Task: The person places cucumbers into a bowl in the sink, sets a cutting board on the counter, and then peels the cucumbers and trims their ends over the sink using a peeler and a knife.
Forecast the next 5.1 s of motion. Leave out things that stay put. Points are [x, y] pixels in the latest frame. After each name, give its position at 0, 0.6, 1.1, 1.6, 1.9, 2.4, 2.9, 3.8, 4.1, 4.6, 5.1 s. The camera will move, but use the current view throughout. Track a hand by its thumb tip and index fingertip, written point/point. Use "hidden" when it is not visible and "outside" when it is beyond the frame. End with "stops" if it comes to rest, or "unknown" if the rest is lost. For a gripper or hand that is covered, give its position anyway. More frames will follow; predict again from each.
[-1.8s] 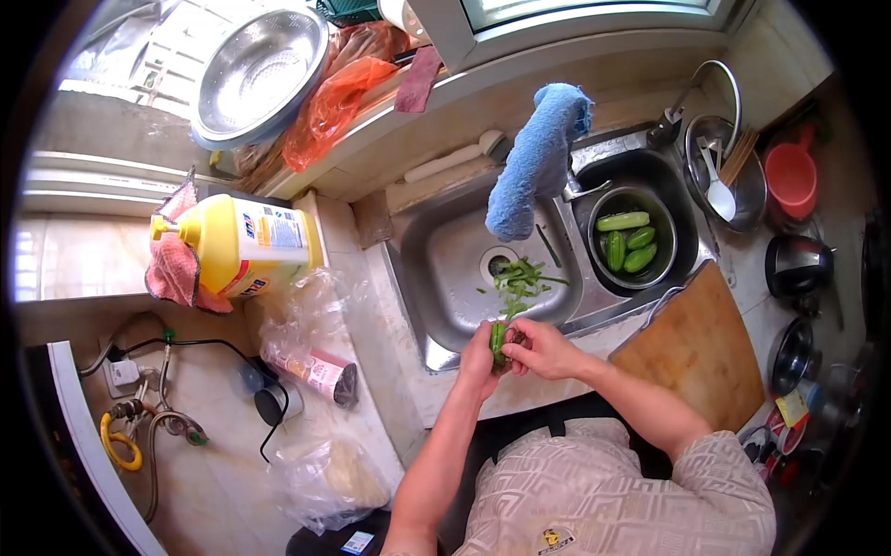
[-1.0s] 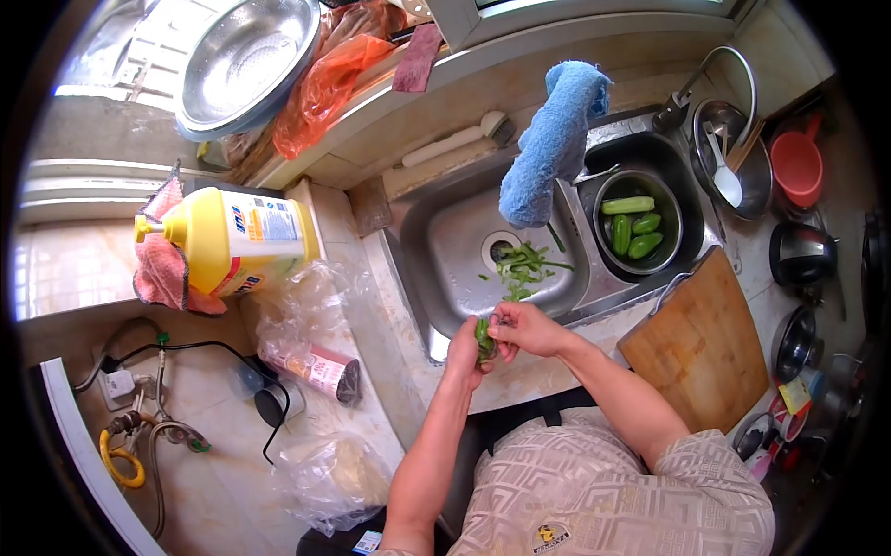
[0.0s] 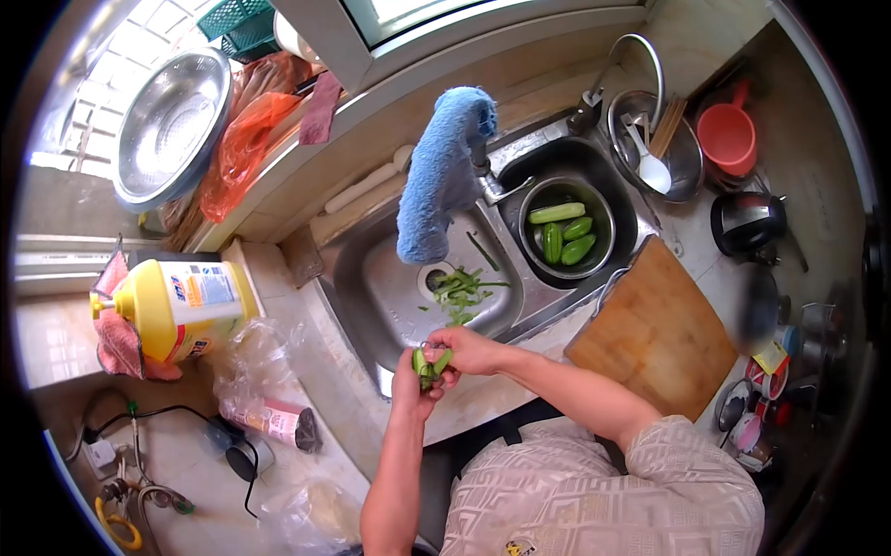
small cucumber: [422, 367] [415, 369] [420, 366] [406, 377] [417, 377] [416, 376] [421, 371] [422, 372] [414, 374] [410, 376] [404, 382]
metal peeler: [440, 361] [449, 328] [428, 364] [442, 327] [412, 360] [419, 368] [429, 376] [429, 370] [420, 368] [416, 370] [434, 330]
left hand: [409, 347]/[435, 353] [394, 350]/[424, 352] [407, 346]/[435, 356] [384, 357]/[414, 360] [393, 357]/[421, 361] [394, 358]/[426, 362] [400, 354]/[427, 358] [406, 349]/[429, 356] [405, 349]/[426, 357] [396, 356]/[419, 364] [389, 362]/[414, 366]
right hand: [424, 352]/[429, 361] [447, 320]/[451, 325] [417, 347]/[427, 360] [435, 311]/[443, 321] [402, 350]/[408, 347] [411, 352]/[418, 360] [417, 358]/[424, 364] [416, 355]/[422, 362] [409, 351]/[416, 362] [401, 353]/[412, 365] [433, 311]/[434, 318]

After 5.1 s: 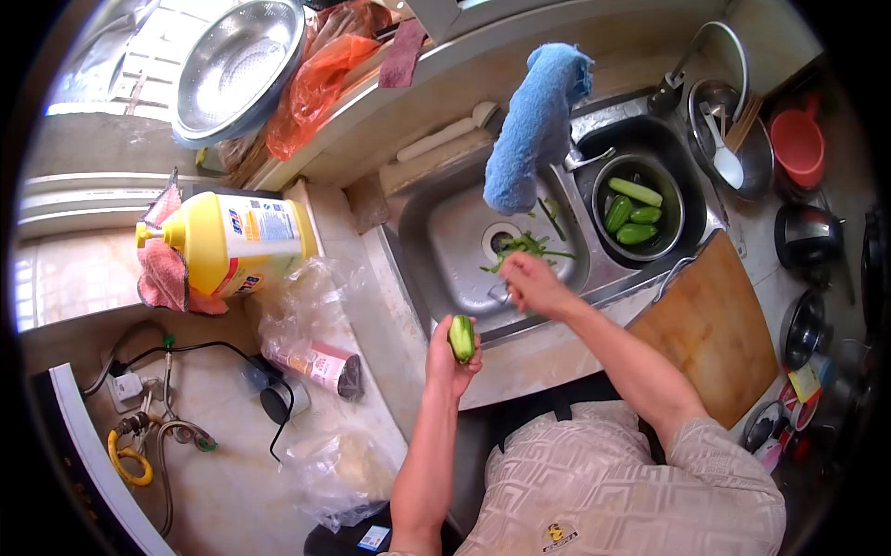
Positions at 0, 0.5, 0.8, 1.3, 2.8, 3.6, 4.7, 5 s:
small cucumber: [461, 339] [486, 352] [483, 344] [488, 355] [491, 341] [476, 351] [489, 348] [485, 353]
metal peeler: [500, 289] [512, 291] [493, 319] [516, 287] [505, 344] [517, 292] [497, 342] [515, 289]
left hand: [448, 317]/[473, 324] [473, 324]/[498, 337] [469, 322]/[496, 332] [472, 322]/[499, 333] [479, 315]/[504, 325] [459, 323]/[486, 331] [473, 323]/[497, 332] [462, 324]/[495, 336]
right hand: [502, 269]/[501, 277] [505, 273]/[508, 280] [486, 301]/[492, 307] [513, 269]/[515, 275] [505, 327]/[508, 332] [514, 271]/[522, 275] [487, 327]/[492, 330] [514, 271]/[520, 278]

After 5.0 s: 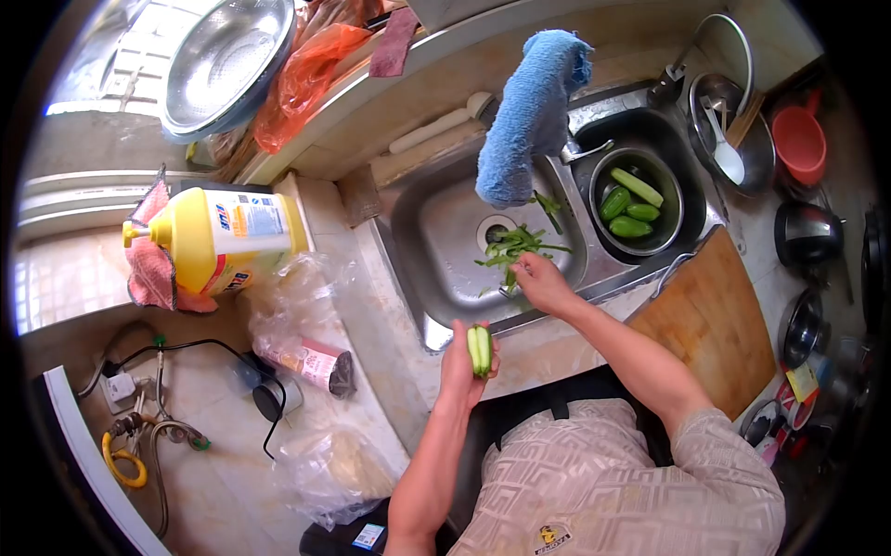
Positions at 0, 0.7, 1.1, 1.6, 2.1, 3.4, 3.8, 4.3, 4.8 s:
metal peeler: [510, 284] [502, 306] [495, 348] [509, 302] [512, 292] [502, 299] [495, 318] [488, 317] [488, 301]
left hand: [455, 321]/[488, 333] [458, 322]/[492, 332] [470, 318]/[499, 328] [466, 326]/[493, 339] [476, 327]/[501, 340] [475, 330]/[497, 332] [503, 344]/[497, 333] [503, 338]/[489, 331] [489, 339]/[478, 334]
right hand: [509, 266]/[515, 273] [501, 291]/[504, 300] [488, 335]/[493, 337] [509, 284]/[513, 290] [509, 274]/[513, 281] [497, 278]/[502, 282] [486, 301]/[491, 306] [484, 301]/[491, 309] [493, 288]/[500, 299]

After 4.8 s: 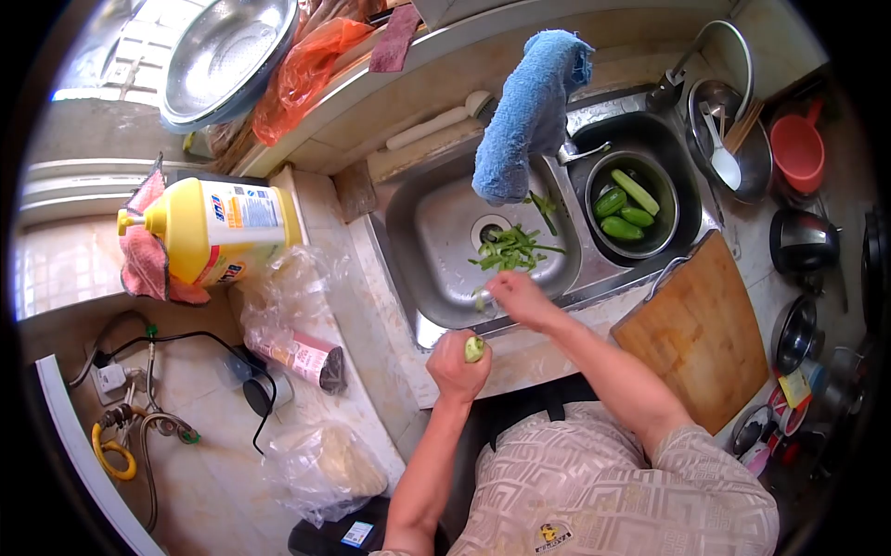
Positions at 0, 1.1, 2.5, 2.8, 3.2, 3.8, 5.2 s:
small cucumber: [473, 349] [482, 337] [479, 332] [481, 329] [478, 329] [473, 313] [507, 320]
metal peeler: [482, 299] [495, 326] [496, 304] [498, 303] [483, 295] [486, 291] [655, 324]
left hand: [481, 337]/[470, 332] [472, 322]/[486, 316] [489, 336]/[480, 314] [482, 334]/[478, 309] [478, 336]/[464, 299] [494, 299]/[486, 295] [515, 286]/[516, 284]
right hand: [487, 286]/[493, 298] [496, 319]/[498, 318] [491, 294]/[497, 301] [497, 285]/[502, 291] [495, 283]/[499, 287] [501, 284]/[505, 284] [662, 350]/[669, 344]

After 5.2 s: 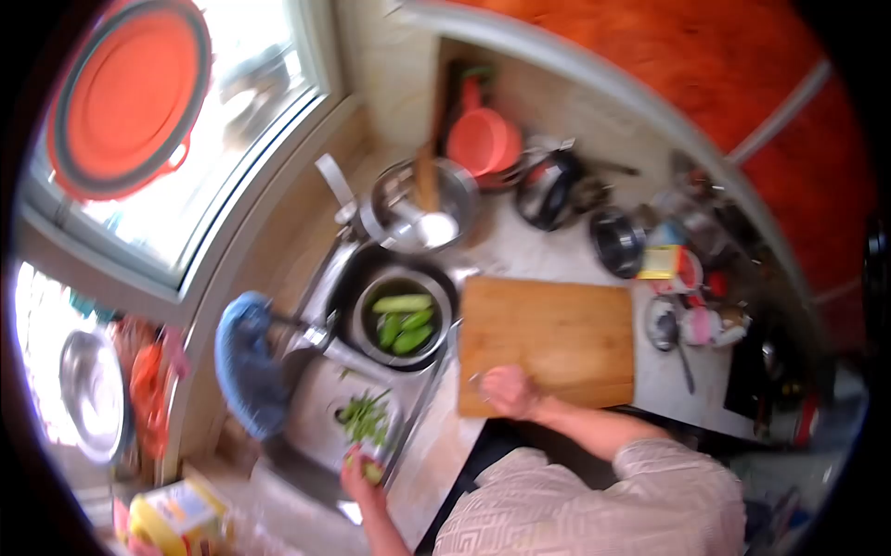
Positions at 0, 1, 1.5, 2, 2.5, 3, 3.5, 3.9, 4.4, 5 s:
small cucumber: [372, 471] [346, 468] [348, 462] [350, 457] [352, 451] [364, 441] [364, 472] [374, 487] [364, 505] [360, 529]
metal peeler: [475, 382] [424, 450] stops
cleaver with dark handle: hidden hidden hidden hidden hidden [569, 337] [540, 352] [463, 432] [383, 526] [372, 492]
left hand: [355, 450]/[358, 446] [330, 449]/[338, 447] [327, 438]/[333, 438] [340, 441]/[349, 442] [335, 439]/[343, 440] [373, 440]/[360, 431] [347, 477]/[360, 455] [379, 489]/[371, 478] [370, 522]/[366, 507] [361, 532]/[354, 519]
right hand: [490, 395]/[488, 389] [602, 310]/[604, 298] [757, 235]/[762, 237] [761, 240]/[766, 246] [798, 290]/[792, 296] [630, 340]/[620, 344] [586, 386]/[586, 382] [485, 447]/[486, 437] [417, 501]/[421, 493] [408, 477]/[414, 468]

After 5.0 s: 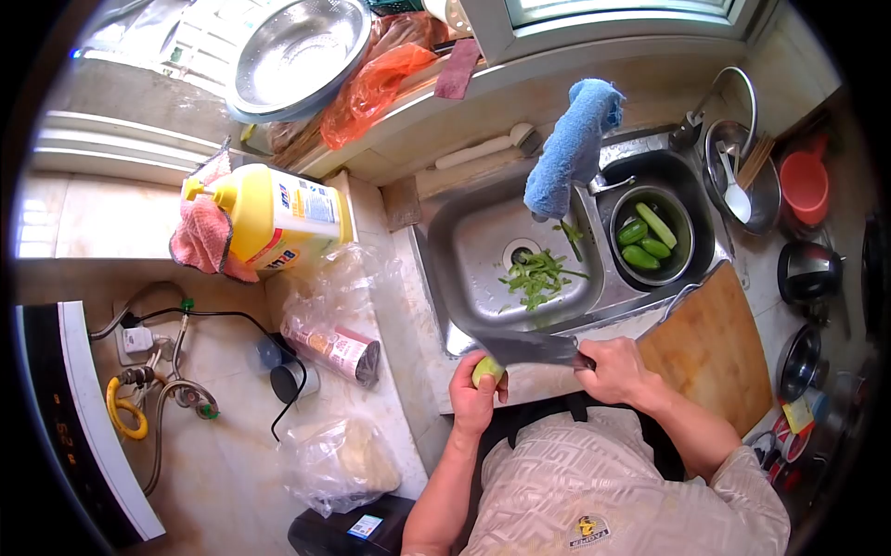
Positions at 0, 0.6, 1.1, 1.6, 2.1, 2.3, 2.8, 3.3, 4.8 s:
small cucumber: [487, 371] [503, 358] [498, 360] [485, 357] [493, 348] [483, 357] [489, 344] [488, 358] [493, 348]
cleaver with dark handle: [532, 349] [525, 374] [525, 385] [522, 386] [523, 375] [545, 318] [518, 377] [547, 323] [511, 382]
left hand: [489, 377]/[488, 356] [501, 374]/[484, 361] [501, 383]/[483, 359] [480, 370]/[478, 342] [480, 366]/[473, 348] [486, 368]/[466, 350] [471, 367]/[473, 343] [497, 367]/[474, 350] [470, 364]/[485, 342]
right hand: [580, 367]/[590, 364] [582, 378]/[594, 374] [584, 386]/[592, 383] [579, 391]/[590, 386] [575, 377]/[587, 375] [589, 351]/[593, 352] [575, 385]/[589, 378] [590, 352]/[600, 350] [568, 380]/[582, 378]

